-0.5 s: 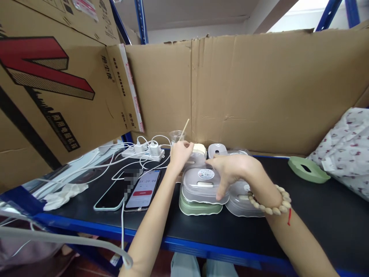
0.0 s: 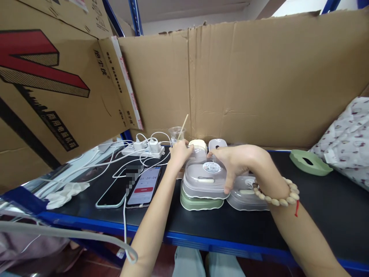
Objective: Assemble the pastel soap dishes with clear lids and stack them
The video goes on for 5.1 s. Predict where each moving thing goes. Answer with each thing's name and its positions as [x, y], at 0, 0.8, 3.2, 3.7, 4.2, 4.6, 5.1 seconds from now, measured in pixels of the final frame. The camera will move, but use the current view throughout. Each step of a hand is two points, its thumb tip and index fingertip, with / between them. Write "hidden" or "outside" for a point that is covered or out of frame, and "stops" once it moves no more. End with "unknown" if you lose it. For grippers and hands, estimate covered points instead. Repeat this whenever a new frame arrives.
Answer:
cream soap dish tray: [198, 145] [198, 145] hidden [182, 118] [187, 122] [194, 121] [205, 150]
left hand: [191, 145]/[188, 144] [190, 135]/[194, 135] unknown
right hand: [226, 197]/[206, 164] [222, 198]/[202, 165] [227, 130]/[228, 118] [214, 140]/[217, 140] [224, 143]/[225, 139] [232, 140]/[229, 140] [229, 150]/[227, 147]

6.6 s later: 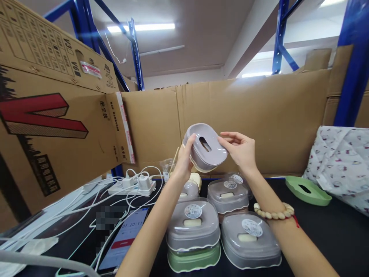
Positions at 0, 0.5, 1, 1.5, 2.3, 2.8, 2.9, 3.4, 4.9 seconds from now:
cream soap dish tray: [199, 167] [199, 157] [209, 178] [199, 174] [197, 172] [197, 170] [197, 169] [195, 170] hidden
lilac slotted soap dish shell: [206, 145] [215, 145] [220, 148] [213, 150] [211, 149] [207, 145] [208, 145] [231, 141] [266, 125]
lilac slotted soap dish shell: hidden hidden hidden hidden hidden hidden hidden [208, 146] [200, 158]
left hand: [197, 134]/[199, 135] [189, 144]/[191, 142] [214, 148]/[215, 156] [207, 149]/[196, 160] [206, 147]/[198, 156] [207, 148]/[197, 159] [206, 147]/[197, 158] [201, 140]/[197, 152] [197, 156]/[194, 152]
right hand: [217, 137]/[218, 135] [216, 139]/[214, 143] [219, 138]/[218, 140] [214, 144]/[212, 147] [216, 138]/[212, 139] [203, 160]/[212, 127] [203, 159]/[211, 128] [229, 136]/[223, 140] [256, 121]/[255, 126]

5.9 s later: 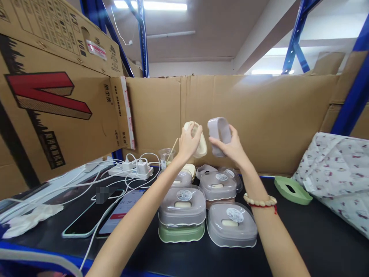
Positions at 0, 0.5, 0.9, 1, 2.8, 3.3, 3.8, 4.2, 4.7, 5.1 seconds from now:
cream soap dish tray: [197, 141] [200, 151] [199, 144] [200, 147] [197, 144] [198, 146] [206, 155] [204, 153] [207, 152] [202, 147]
lilac slotted soap dish shell: [227, 135] [207, 142] [202, 142] [202, 147] [196, 145] [200, 147] [210, 157] [208, 156] [208, 152] [203, 148]
clear lid with round sticker: hidden hidden hidden hidden [231, 177] [236, 174] [210, 150] [208, 150] [208, 147] [203, 144]
left hand: [201, 127]/[197, 123] [205, 132]/[193, 124] [194, 135]/[186, 122] [196, 134]/[196, 126] [192, 134]/[194, 136] [192, 133]/[190, 126] [199, 137]/[200, 136] [203, 141]/[195, 133] [197, 130]/[197, 130] [195, 129]/[197, 129]

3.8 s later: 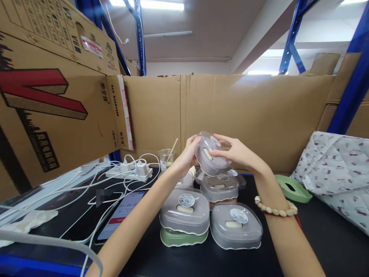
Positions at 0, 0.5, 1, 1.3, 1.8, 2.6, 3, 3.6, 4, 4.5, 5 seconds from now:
cream soap dish tray: [208, 155] [206, 153] [210, 152] [204, 147] [259, 165] [254, 198] stops
lilac slotted soap dish shell: [212, 157] [210, 156] [210, 152] [205, 147] [260, 166] [257, 199] stops
clear lid with round sticker: [212, 150] [210, 149] [210, 147] [205, 144] [259, 163] [257, 194] stops
cream soap dish tray: [189, 170] [189, 170] [189, 170] [189, 170] [189, 170] [189, 170] [189, 170] [189, 170] [192, 173] [191, 158] [190, 135]
left hand: [201, 136]/[201, 136] [205, 140]/[197, 133] [200, 130]/[199, 129] [198, 129]/[199, 129] [192, 129]/[196, 129] [192, 145]/[194, 149] [210, 149]/[210, 154] unknown
right hand: [207, 153]/[209, 134] [203, 156]/[209, 132] [212, 141]/[207, 143] [212, 137]/[208, 130] [252, 155]/[255, 153] [238, 167]/[240, 168] [207, 166]/[206, 175] [210, 164]/[210, 177] [214, 161]/[209, 176] [217, 164]/[214, 173] unknown

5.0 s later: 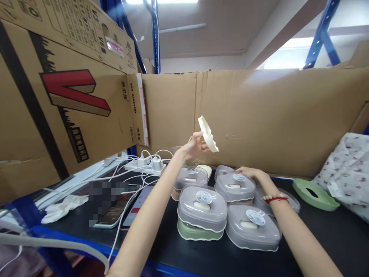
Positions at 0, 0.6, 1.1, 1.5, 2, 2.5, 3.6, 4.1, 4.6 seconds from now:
lilac slotted soap dish shell: [224, 172] [224, 172] [236, 148] [249, 137] [237, 135] [218, 137] [214, 144] [215, 144] [219, 147]
cream soap dish tray: [208, 134] [207, 132] [211, 137] [215, 139] [219, 148] hidden [214, 144] [215, 143] [218, 145]
left hand: [204, 131]/[215, 136] [208, 126]/[216, 130] [219, 136]/[216, 132] [209, 132]/[212, 132] [211, 142]/[210, 139] unknown

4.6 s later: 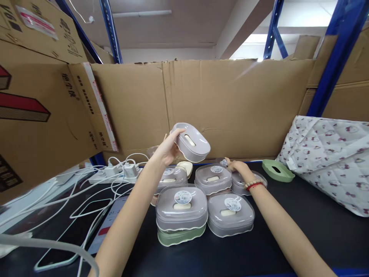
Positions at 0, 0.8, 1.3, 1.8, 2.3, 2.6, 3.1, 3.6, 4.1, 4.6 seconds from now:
lilac slotted soap dish shell: [191, 142] [191, 141] [192, 137] [198, 135] [200, 135] [200, 138] [202, 136] [196, 141] [196, 137] [251, 142]
cream soap dish tray: [190, 141] hidden hidden [197, 135] [199, 135] [200, 137] [202, 136] [195, 140] [199, 140] [250, 142]
clear lid with round sticker: [225, 165] [193, 138] [195, 133] [199, 130] [201, 129] [200, 132] [201, 131] [197, 135] [200, 133] [253, 137]
left hand: [188, 130]/[184, 131] [187, 118]/[189, 128] [188, 122]/[183, 126] [188, 122]/[189, 126] [186, 123]/[190, 125] [190, 124]/[194, 125] [191, 128]/[194, 127] [188, 122]/[188, 128] [191, 121]/[190, 122] [202, 130]/[198, 128]
right hand: [216, 155]/[215, 152] [198, 149]/[193, 126] [197, 142]/[196, 117] [203, 132]/[200, 125] [211, 123]/[205, 119] [211, 125]/[205, 120] [213, 122]/[205, 119] [205, 130]/[201, 124] [198, 158]/[196, 119] [240, 149]/[242, 125]

